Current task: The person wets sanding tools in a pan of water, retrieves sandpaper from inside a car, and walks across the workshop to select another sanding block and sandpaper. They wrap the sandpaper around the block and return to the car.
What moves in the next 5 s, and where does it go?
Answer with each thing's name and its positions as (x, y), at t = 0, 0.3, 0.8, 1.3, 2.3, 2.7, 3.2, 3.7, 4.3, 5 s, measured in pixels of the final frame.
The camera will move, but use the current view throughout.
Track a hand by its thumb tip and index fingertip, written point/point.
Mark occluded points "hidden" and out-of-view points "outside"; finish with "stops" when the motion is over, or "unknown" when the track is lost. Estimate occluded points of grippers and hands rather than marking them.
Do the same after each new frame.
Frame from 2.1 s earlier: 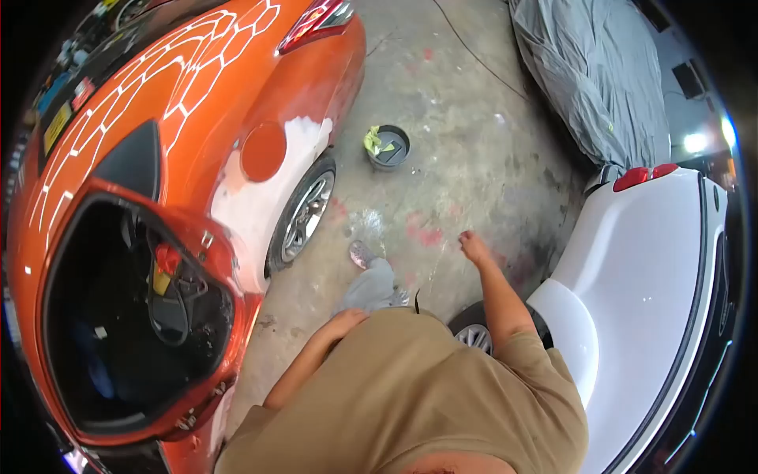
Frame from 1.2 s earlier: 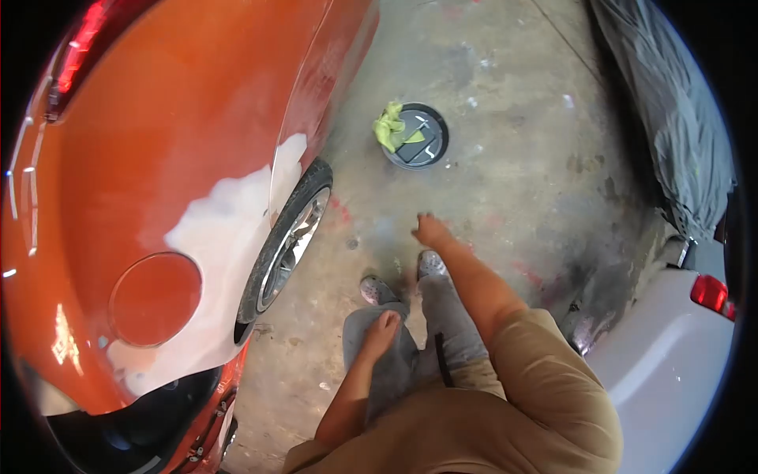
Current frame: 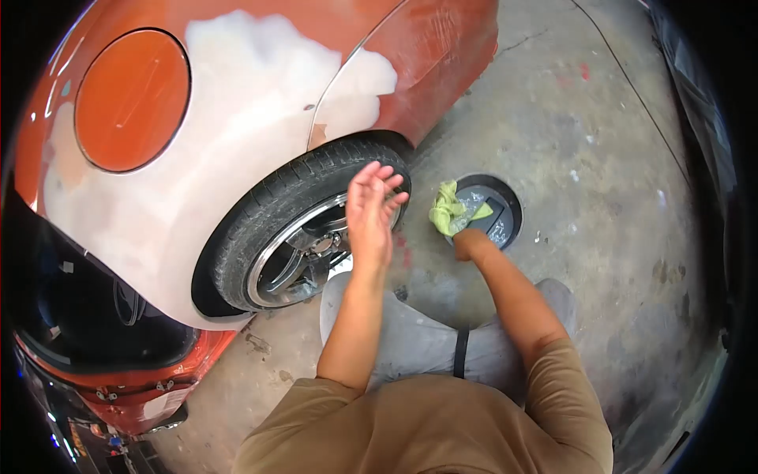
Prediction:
black bucket of water: (483, 213) (482, 219) (470, 235) (464, 245) stops
green cloth: (449, 209) (449, 209) (449, 209) (449, 209) (449, 209) (449, 209) (429, 240) (421, 235) stops
left hand: (377, 180)/(378, 166) (327, 149)/(328, 154) (282, 155)/(308, 159) (313, 126)/(360, 150) (341, 124)/(392, 137) (411, 126)/(438, 156) (429, 253)/(412, 228) stops
right hand: (464, 251)/(464, 249) (458, 256)/(458, 253) (459, 281)/(455, 278) (456, 294)/(449, 289) (455, 294)/(449, 290) (455, 294)/(452, 289) (456, 239)/(452, 236) (458, 261)/(461, 259) (461, 255)/(463, 252) (461, 237)/(460, 229)

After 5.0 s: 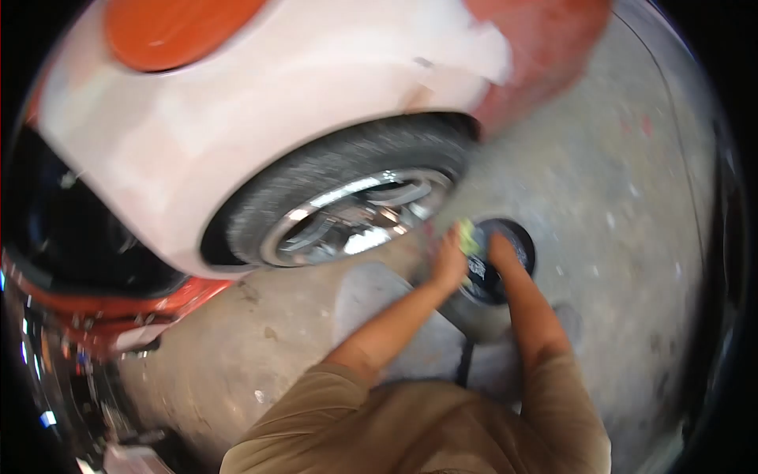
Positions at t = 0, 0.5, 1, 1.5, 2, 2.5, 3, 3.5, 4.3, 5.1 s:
green cloth: (468, 238) (470, 238) (474, 234) (471, 225) (469, 215) (473, 216) (473, 217) (473, 218) (476, 220) (493, 231)
small black and yellow sanding block: hidden (501, 252) (504, 236) hidden hidden hidden hidden hidden hidden hidden
left hand: (458, 256)/(454, 224) (469, 252)/(465, 215) (469, 260)/(480, 252) (485, 251)/(482, 228) (481, 243)/(481, 225) (480, 243)/(483, 225) (480, 244)/(481, 226) (480, 244)/(482, 225) (480, 244)/(481, 226) (471, 244)/(473, 223)
right hand: (493, 246)/(493, 238) (502, 261)/(502, 244) (508, 239)/(504, 235) (501, 235)/(502, 235) (479, 249)/(485, 257) (477, 257)/(482, 262) (474, 260)/(477, 267) (477, 248)/(476, 259) (477, 254)/(474, 258) (493, 249)/(489, 251)

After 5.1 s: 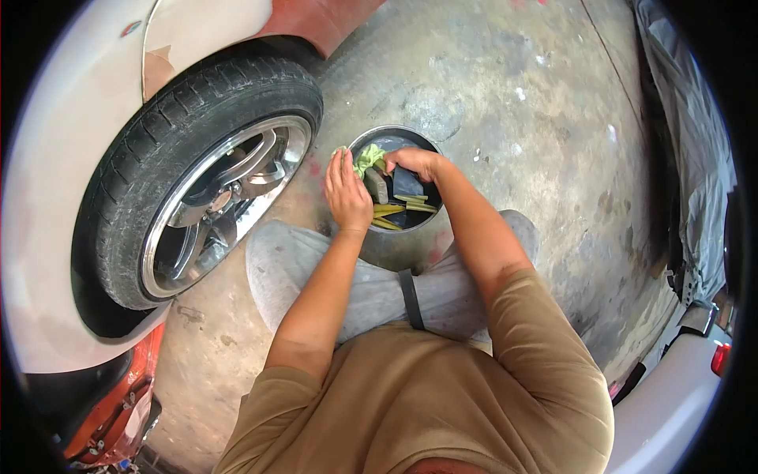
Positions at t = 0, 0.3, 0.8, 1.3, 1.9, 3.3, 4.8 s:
green cloth: (367, 159) (364, 159) (362, 158) (361, 163) (357, 160) (345, 180) (345, 180)
left hand: (356, 175)/(348, 151) (357, 176)/(349, 152) (359, 174)/(351, 152) (360, 173)/(353, 151) (359, 174)/(353, 150) outside outside
right hand: (388, 168)/(384, 171) (382, 155)/(389, 142) (380, 216)/(377, 214) (377, 210)/(375, 199) (386, 211)/(384, 206) (620, 422)/(619, 407) unknown

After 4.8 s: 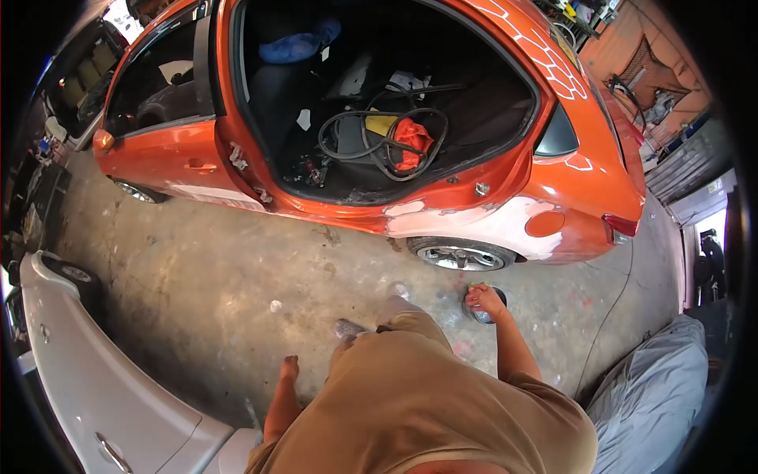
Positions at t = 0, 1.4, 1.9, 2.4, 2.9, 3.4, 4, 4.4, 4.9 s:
yellow-backed dark sandpaper sheet: (380, 123) (380, 123) (380, 123) (380, 123) (382, 122) (399, 76) (332, 251) (328, 263) (311, 255)
left hand: (295, 357)/(296, 357) (305, 357)/(304, 356) (327, 362)/(323, 357) (358, 352)/(356, 354) (365, 350)/(362, 352) (321, 338)/(317, 341) (291, 251)/(301, 247) (296, 266)/(289, 266) (304, 256)/(298, 248)
right hand: (472, 290)/(469, 290) (444, 350)/(450, 345) (404, 203)/(405, 201) (374, 105)/(375, 105) (378, 103)/(379, 102) (412, 74)/(412, 76) (363, 248)/(361, 243) (359, 260)/(358, 257) (321, 279)/(312, 255)

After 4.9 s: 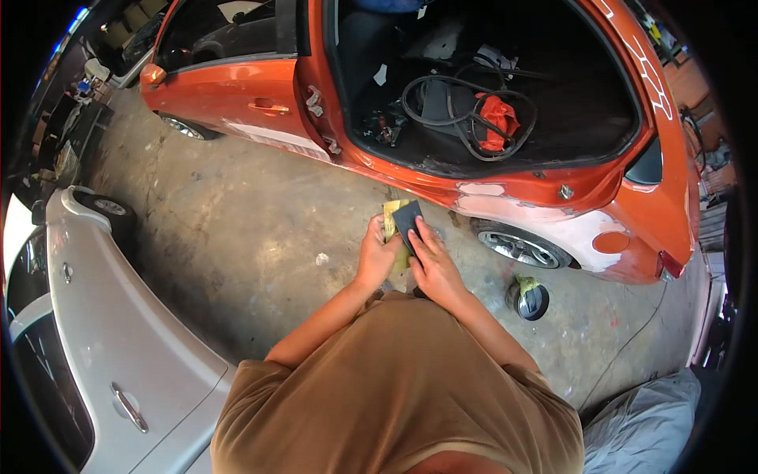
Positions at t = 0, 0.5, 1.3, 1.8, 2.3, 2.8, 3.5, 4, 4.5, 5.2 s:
yellow-backed dark sandpaper sheet: (403, 228) (403, 238) (421, 256) (421, 258) (418, 260) (416, 263) (401, 255) (399, 242) (397, 211) (479, 98)
left hand: (400, 230)/(393, 220) (383, 226)/(383, 233) (402, 237)/(406, 231) (396, 236)/(395, 226) (394, 238)/(395, 233) (397, 239)/(396, 237) (375, 235)/(373, 233) (392, 259)/(395, 254) (399, 226)/(402, 224) (317, 320)/(319, 324)
right hand: (417, 260)/(414, 233) (422, 244)/(432, 217) (430, 241)/(432, 231) (428, 244)/(430, 235) (426, 248)/(427, 241) (441, 233)/(436, 239) (422, 257)/(417, 258) (424, 245)/(420, 242) (434, 212)/(427, 208) (464, 146)/(466, 148)

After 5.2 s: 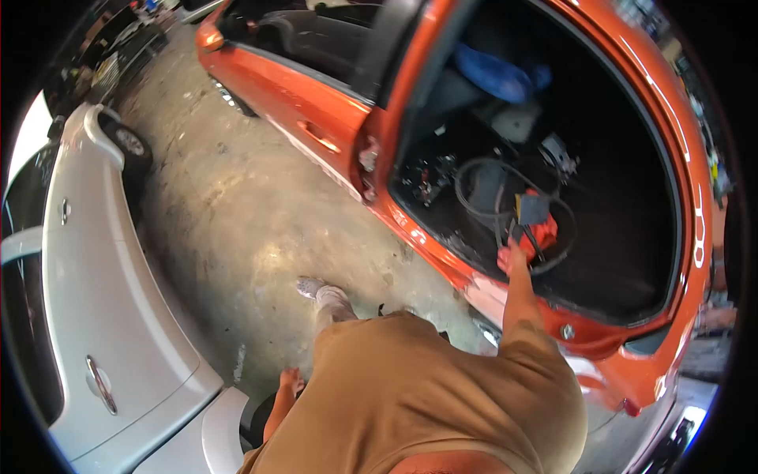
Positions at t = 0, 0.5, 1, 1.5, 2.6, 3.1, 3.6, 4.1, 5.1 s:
left hand: (301, 366)/(301, 368) (225, 290)/(226, 293) (179, 221)/(182, 227) (157, 190)/(160, 194) (137, 108)/(138, 109) (136, 73)/(137, 76) (137, 64)/(137, 66) (136, 52)/(136, 54) (145, 34)/(144, 35)
right hand: (498, 255)/(498, 255) (329, 239)/(332, 241) (258, 157)/(262, 160) (185, 107)/(187, 109) (167, 58)/(169, 59) (172, 55)/(174, 56) (164, 29)/(166, 30) (164, 31)/(165, 32) (157, 14)/(159, 15)

